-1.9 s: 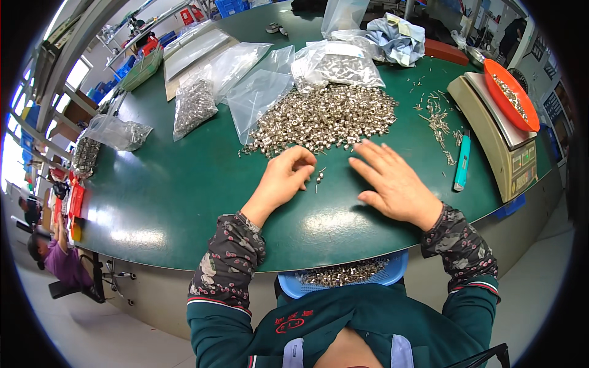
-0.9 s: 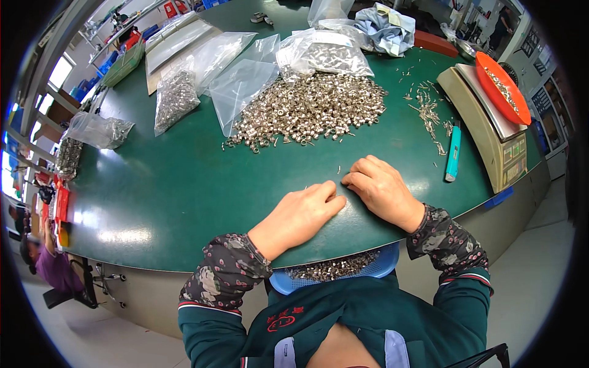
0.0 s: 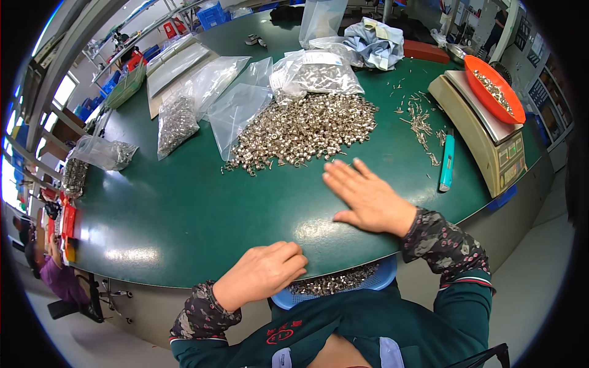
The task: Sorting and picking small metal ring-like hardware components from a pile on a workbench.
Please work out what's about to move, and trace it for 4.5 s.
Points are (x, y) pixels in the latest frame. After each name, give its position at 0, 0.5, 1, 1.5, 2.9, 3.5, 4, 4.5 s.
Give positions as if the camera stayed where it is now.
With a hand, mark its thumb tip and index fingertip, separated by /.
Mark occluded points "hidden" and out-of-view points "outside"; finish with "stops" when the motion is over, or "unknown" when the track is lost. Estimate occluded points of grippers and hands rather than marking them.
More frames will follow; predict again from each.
bunch of small metal rings: hidden hidden hidden hidden (334, 184) (332, 185) (338, 252) hidden
left hand: (303, 273)/(301, 266) (314, 240)/(313, 234) (310, 230)/(310, 224) (324, 172)/(329, 150) (317, 176)/(332, 165) (314, 185)/(325, 173) (325, 259)/(335, 247) (293, 182)/(292, 159)
right hand: (336, 219)/(330, 177) (335, 168)/(349, 151) (400, 143)/(401, 134) (333, 186)/(337, 148) (359, 173)/(349, 165) (354, 176)/(342, 171) (356, 246)/(346, 246) (330, 182)/(320, 163)

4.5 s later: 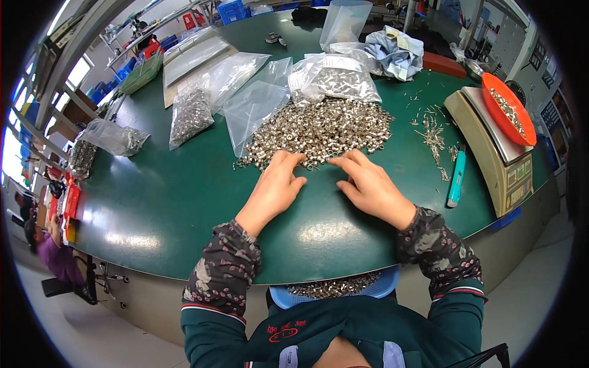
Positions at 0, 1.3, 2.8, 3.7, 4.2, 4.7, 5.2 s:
bunch of small metal rings: hidden (344, 178) (324, 218) (329, 257) hidden hidden hidden
left hand: (303, 185)/(305, 161) (338, 191)/(338, 163) (324, 224)/(323, 215) (315, 261)/(327, 248) (301, 187)/(301, 163) (315, 172)/(311, 147) (326, 189)/(329, 164)
right hand: (341, 188)/(332, 168) (349, 185)/(350, 170) (363, 215)/(360, 209) (346, 259)/(335, 251) (343, 208)/(345, 177) (403, 156)/(407, 148) (346, 183)/(344, 162)

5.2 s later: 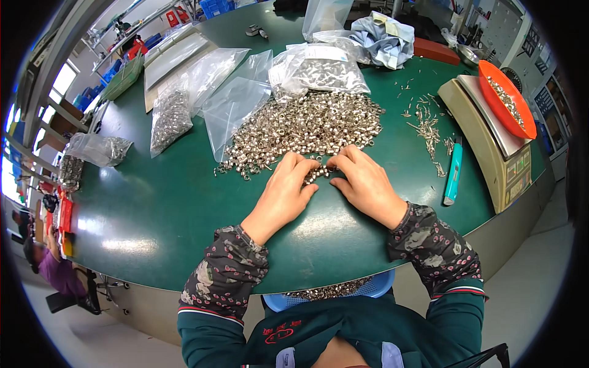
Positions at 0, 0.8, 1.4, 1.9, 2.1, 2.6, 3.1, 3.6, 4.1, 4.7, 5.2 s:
bunch of small metal rings: (318, 173) (324, 177) (323, 175) (323, 175) (320, 175) (320, 185) (315, 183) (315, 182) (306, 186) (331, 218) (309, 295)
left hand: (313, 189)/(316, 163) (315, 199)/(314, 170) (314, 199)/(315, 170) (306, 201)/(305, 167) (310, 200)/(309, 166) (307, 205)/(307, 167) (292, 191)/(298, 174) (297, 179)/(300, 166) (296, 195)/(290, 190) (240, 185)/(236, 184) (253, 189)/(248, 188)
right hand: (335, 183)/(331, 160) (348, 180)/(343, 167) (344, 182)/(350, 176) (375, 150)/(369, 136) (342, 169)/(330, 157) (340, 171)/(327, 163) (332, 175)/(312, 159) (326, 170)/(309, 155) (301, 190)/(300, 176) (331, 209)/(325, 183) (328, 306)/(298, 284)

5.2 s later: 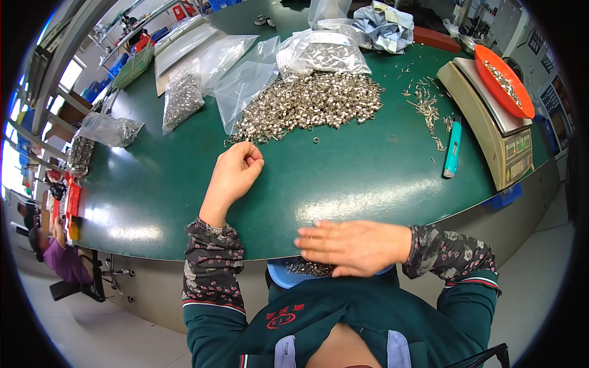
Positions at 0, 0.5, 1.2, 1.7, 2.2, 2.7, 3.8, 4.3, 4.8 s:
bunch of small metal rings: hidden hidden hidden (320, 147) (329, 148) (325, 149) (322, 152) (323, 157) (327, 172)
left hand: (260, 162)/(255, 161) (370, 145)/(371, 138) (263, 145)/(258, 130) (312, 157)/(316, 136) (324, 166)/(309, 161) (290, 132)/(283, 130) (302, 151)/(303, 141) (305, 160)/(312, 145) (307, 155)/(312, 141)
right hand: (332, 278)/(303, 254) (351, 254)/(344, 244) (354, 134)/(349, 115) (336, 150)/(326, 136) (350, 160)/(347, 141) (347, 153)/(340, 140) (340, 143)/(327, 129) (341, 151)/(329, 142) (338, 149)/(324, 137)

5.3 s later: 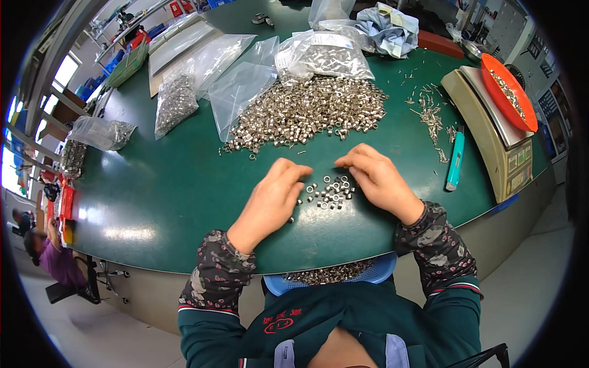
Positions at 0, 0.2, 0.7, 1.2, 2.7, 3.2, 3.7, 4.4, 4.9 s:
bunch of small metal rings: (330, 191) (330, 191) (328, 202) (329, 217) hidden hidden hidden hidden hidden
left hand: (302, 190)/(309, 174) (295, 215)/(294, 180) (315, 214)/(321, 188) (315, 226)/(324, 205) (292, 153)/(286, 151) (306, 152)/(298, 147) (328, 150)/(327, 139) (295, 147)/(297, 134) (320, 154)/(316, 132)
right hand: (350, 172)/(339, 166) (362, 173)/(350, 163) (348, 194)/(331, 187) (348, 207)/(332, 202) (408, 120)/(409, 115) (344, 139)/(349, 137) (384, 122)/(382, 111) (368, 119)/(371, 115) (357, 144)/(361, 126)

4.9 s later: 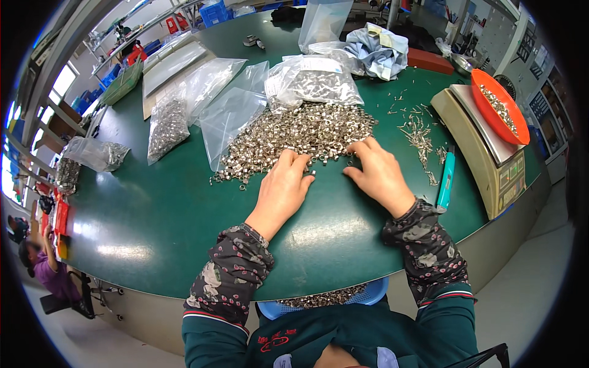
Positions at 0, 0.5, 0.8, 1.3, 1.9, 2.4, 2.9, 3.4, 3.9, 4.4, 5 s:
bunch of small metal rings: hidden (327, 165) (329, 174) (329, 179) (328, 191) (327, 199) (331, 203) (327, 213) (330, 296) hidden hidden
left hand: (310, 181)/(306, 159) (325, 182)/(317, 152) (321, 194)/(317, 163) (324, 197)/(318, 160) (317, 213)/(310, 174) (315, 219)/(311, 177) (310, 225)/(312, 186) (319, 230)/(322, 203) (312, 308)/(324, 286) (258, 198)/(253, 171) (299, 198)/(298, 174)
right hand: (347, 170)/(351, 152) (331, 176)/(333, 151) (335, 189)/(336, 162) (333, 193)/(329, 160) (338, 206)/(334, 174) (339, 213)/(330, 180) (346, 216)/(336, 178) (337, 224)/(328, 200) (348, 299)/(338, 285) (322, 205)/(315, 180) (324, 194)/(320, 175)

